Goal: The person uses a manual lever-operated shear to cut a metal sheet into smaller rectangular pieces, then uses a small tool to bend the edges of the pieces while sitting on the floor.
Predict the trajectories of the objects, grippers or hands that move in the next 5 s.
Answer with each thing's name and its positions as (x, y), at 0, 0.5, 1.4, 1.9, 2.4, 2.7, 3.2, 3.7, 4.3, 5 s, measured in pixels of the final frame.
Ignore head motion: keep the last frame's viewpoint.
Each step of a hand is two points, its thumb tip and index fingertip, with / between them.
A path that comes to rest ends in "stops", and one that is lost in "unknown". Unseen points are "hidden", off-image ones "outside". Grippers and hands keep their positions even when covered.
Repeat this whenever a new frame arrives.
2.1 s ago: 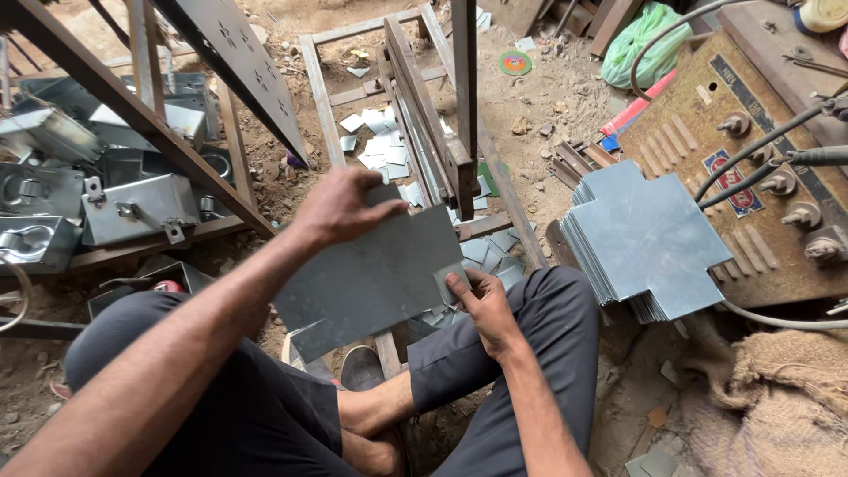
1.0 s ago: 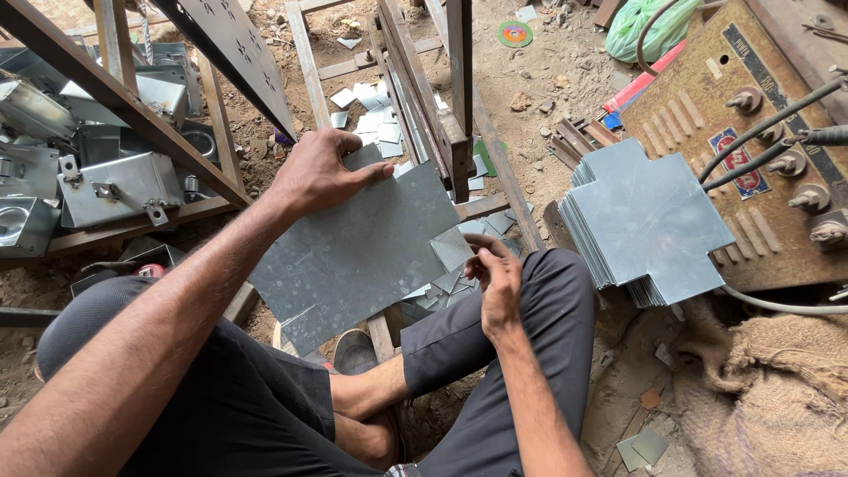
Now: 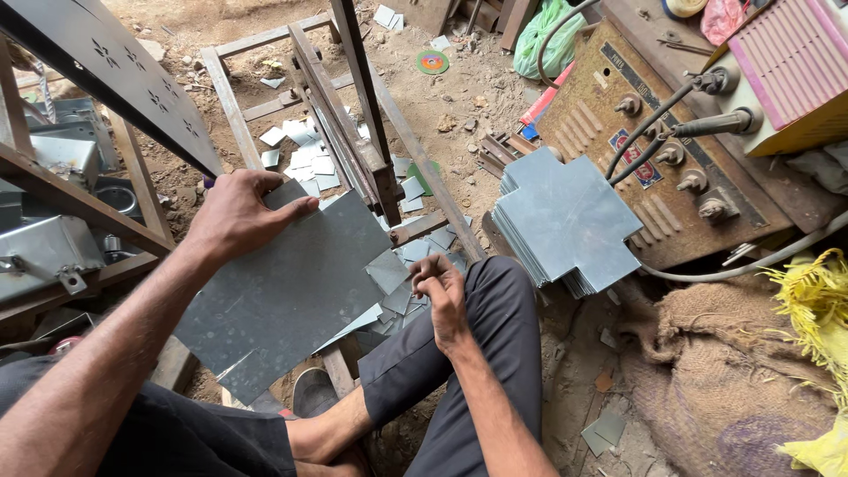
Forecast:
notched galvanized metal sheet: (285, 291) (270, 303) (298, 305) (288, 270) (292, 269) (290, 275) (296, 276) (296, 274) stops
left hand: (312, 207)/(285, 193) (299, 216)/(275, 211) (329, 243)/(310, 224) (326, 280)/(334, 280) (322, 281)/(332, 287) (320, 284)/(341, 280) (323, 290)/(339, 291) (333, 290)/(333, 288) (345, 279)/(334, 278) (341, 280)/(334, 279)
right hand: (421, 281)/(418, 275) (374, 303)/(373, 281) (385, 306)/(375, 287) (357, 296)/(367, 291) (354, 286)/(372, 300) (358, 283)/(373, 297) (364, 270)/(366, 294) (363, 285)/(366, 289) (365, 261)/(385, 278) (374, 255)/(370, 274)

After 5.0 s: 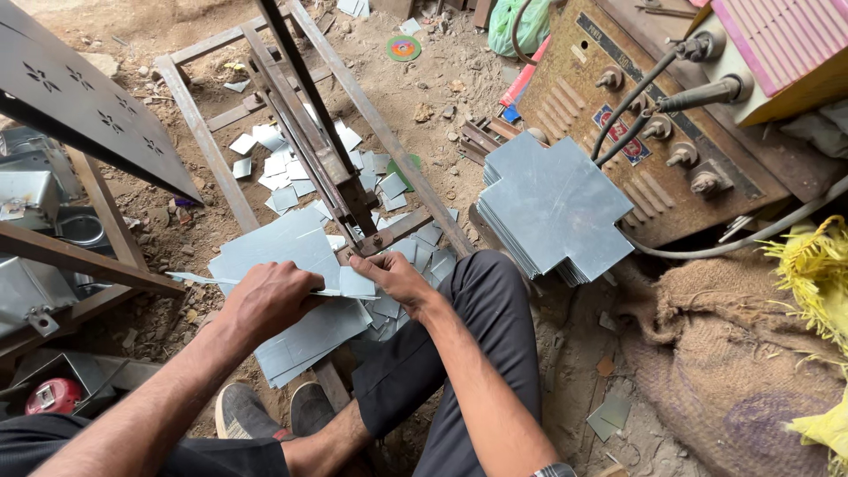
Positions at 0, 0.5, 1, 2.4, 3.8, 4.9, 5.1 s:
notched galvanized metal sheet: (270, 286) (268, 285) (265, 303) (267, 297) (269, 295) (269, 293) (260, 297)
right hand: (353, 263)/(352, 283) (352, 267)/(361, 275) (349, 274)/(377, 289) (363, 270)/(353, 273) (352, 301)/(346, 275) (361, 286)/(359, 291) (358, 285)/(359, 284)

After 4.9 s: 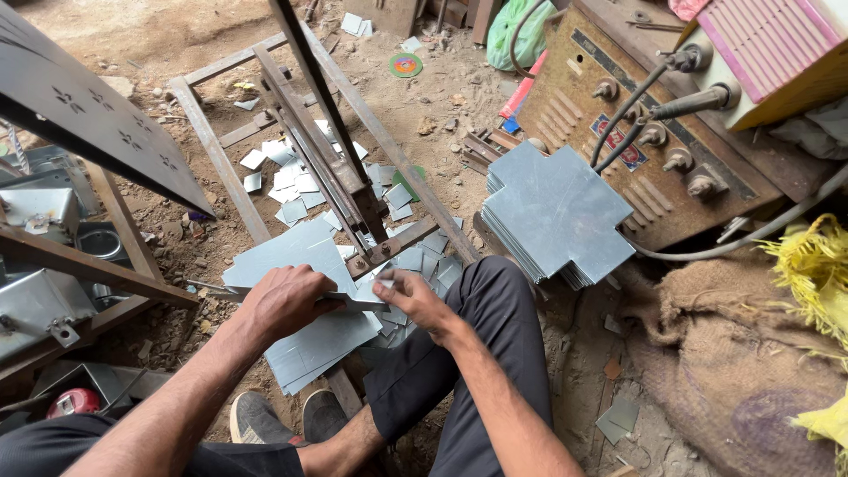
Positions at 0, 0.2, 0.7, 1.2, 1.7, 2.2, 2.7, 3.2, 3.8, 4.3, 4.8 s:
notched galvanized metal sheet: (288, 297) (280, 300) (288, 302) (292, 296) (295, 292) (297, 293) (329, 267) (322, 281) (275, 269) (315, 287) (338, 291)
left hand: (339, 305)/(329, 302) (338, 306)/(321, 302) (335, 308)/(320, 305) (336, 305)/(327, 301) (338, 301)/(329, 298) (337, 302)/(329, 290) (297, 265)/(265, 186) (272, 250)/(191, 206) (251, 237)/(229, 220) (307, 257)/(308, 263) (358, 280)/(346, 281)
right hand: (376, 290)/(374, 295) (373, 289)/(374, 289) (405, 261)/(404, 263) (401, 268)/(369, 287) (363, 317)/(357, 302) (365, 313)/(357, 298) (369, 296)/(373, 285) (381, 288)/(380, 290) (377, 288)/(371, 287) (356, 303)/(380, 256) (382, 283)/(406, 276)

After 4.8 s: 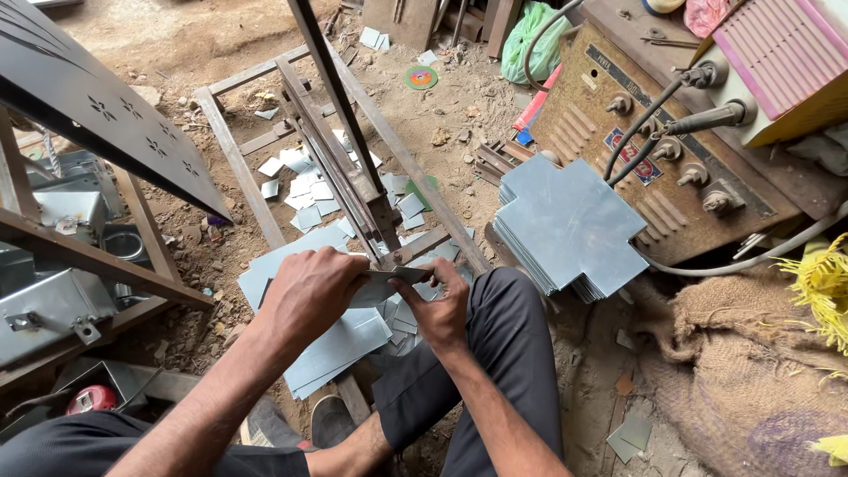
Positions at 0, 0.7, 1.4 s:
notched galvanized metal sheet: (347, 288) (334, 296) (351, 346)
left hand: (367, 277)/(355, 278) (348, 270)/(349, 278) (397, 351)/(398, 358)
right hand: (390, 280)/(413, 274) (381, 269)/(409, 287) (431, 290)/(400, 309)

